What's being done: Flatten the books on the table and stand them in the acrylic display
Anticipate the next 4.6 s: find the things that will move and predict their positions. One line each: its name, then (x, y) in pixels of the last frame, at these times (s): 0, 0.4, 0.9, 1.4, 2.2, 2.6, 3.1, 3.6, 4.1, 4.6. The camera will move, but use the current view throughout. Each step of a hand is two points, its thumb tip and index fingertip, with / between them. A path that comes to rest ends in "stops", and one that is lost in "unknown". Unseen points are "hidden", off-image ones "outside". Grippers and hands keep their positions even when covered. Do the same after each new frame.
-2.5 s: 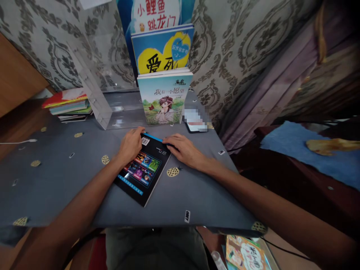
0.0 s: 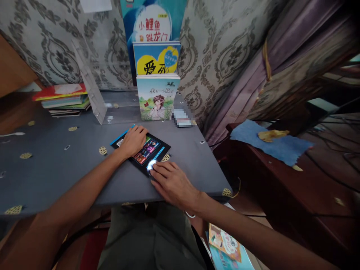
black book with blue trim: (142, 151) (140, 150) (142, 145) (140, 150) (146, 123) (149, 125) (148, 124) (152, 117) (157, 104) (158, 82)
left hand: (146, 135)/(149, 134) (120, 146)/(120, 146) (119, 138)/(122, 139) (126, 143)/(126, 136) (129, 118)/(129, 106) (138, 135)/(134, 124) (140, 135)/(134, 125) unknown
right hand: (151, 179)/(148, 174) (152, 140)/(150, 136) (154, 135)/(152, 134) (153, 137)/(150, 134) (162, 118)/(159, 115) (164, 120)/(163, 123) (163, 122)/(162, 117) (168, 121)/(166, 109) (172, 106)/(172, 95) (174, 85)/(175, 74)

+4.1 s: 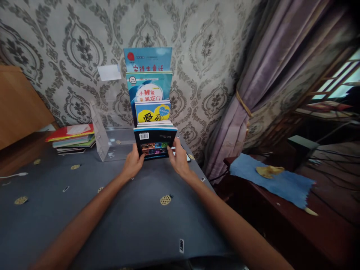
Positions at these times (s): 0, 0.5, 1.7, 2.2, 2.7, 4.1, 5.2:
black book with blue trim: (155, 144) (155, 127) (154, 139) stops
left hand: (146, 154)/(141, 148) (143, 138)/(142, 131) (144, 140)/(139, 132) (143, 140)/(141, 133) (143, 140)/(141, 133) (140, 132)/(139, 120) (143, 140)/(141, 137)
right hand: (168, 146)/(167, 137) (168, 130)/(168, 122) (170, 120)/(167, 117) (172, 119)/(171, 129) (171, 118)/(169, 129) (169, 119)/(166, 120) (165, 130)/(163, 128)

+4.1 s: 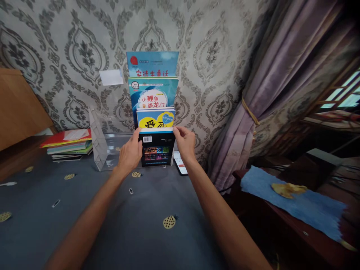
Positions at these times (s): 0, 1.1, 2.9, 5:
left hand: (140, 141)/(140, 128) (144, 150)/(142, 146) (136, 153)/(137, 142) (143, 161)/(143, 145)
right hand: (173, 128)/(169, 128) (168, 140)/(165, 137) (167, 142)/(170, 135) (171, 156)/(168, 147)

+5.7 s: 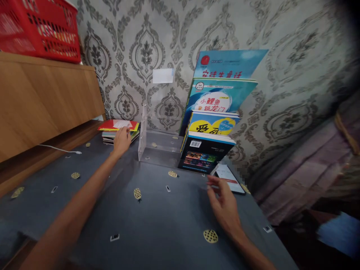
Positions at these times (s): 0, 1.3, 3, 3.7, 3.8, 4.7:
red picture puzzle book: (117, 124) (116, 130) (152, 204) (231, 256) (230, 252) (225, 245)
left hand: (129, 134)/(130, 131) (117, 143)/(122, 140) (127, 207)/(139, 190) (195, 205)/(204, 198) (195, 198)/(200, 189) (188, 204)/(193, 195)
right hand: (208, 185)/(206, 177) (193, 196)/(184, 196) outside/(169, 265) (195, 218)/(186, 215) (195, 216)/(187, 212) (188, 208)/(187, 191)

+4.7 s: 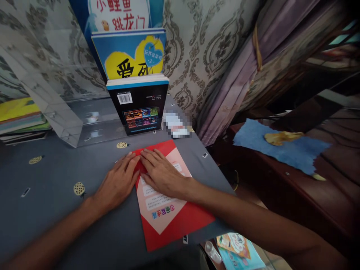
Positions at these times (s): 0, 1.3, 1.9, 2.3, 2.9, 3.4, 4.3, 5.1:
red picture puzzle book: (168, 194) (169, 189) (169, 191) (170, 188) (166, 189) (165, 195) (160, 175) (162, 176)
left hand: (138, 171)/(142, 158) (137, 171)/(142, 160) (137, 171)/(140, 163) (138, 170)/(139, 162) (137, 171)/(138, 165) (138, 173)/(140, 166) (139, 163)/(137, 153) (139, 163)/(137, 153)
right hand: (140, 174)/(137, 157) (165, 152)/(167, 139) (139, 178)/(135, 158) (170, 161)/(163, 146) (187, 178)/(174, 167) (197, 235)/(188, 201) (180, 222)/(167, 193) (184, 253)/(167, 227)

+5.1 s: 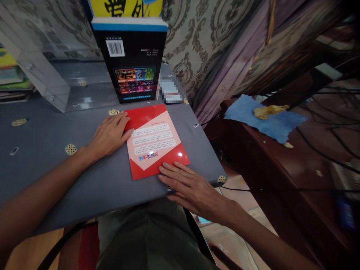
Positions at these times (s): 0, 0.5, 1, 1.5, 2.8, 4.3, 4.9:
red picture puzzle book: (154, 140) (153, 140) (156, 140) (155, 156) (160, 171) (148, 142) (148, 143)
left hand: (132, 129)/(130, 120) (132, 128)/(131, 120) (132, 128)/(132, 121) (130, 142)/(135, 131) (117, 163)/(130, 151) (123, 129)/(125, 120) (124, 129)/(125, 119)
right hand: (169, 195)/(155, 177) (189, 173)/(179, 163) (167, 125)/(160, 120) (166, 133)/(160, 125) (194, 166)/(177, 155) (118, 126)/(114, 114) (160, 109)/(152, 107)

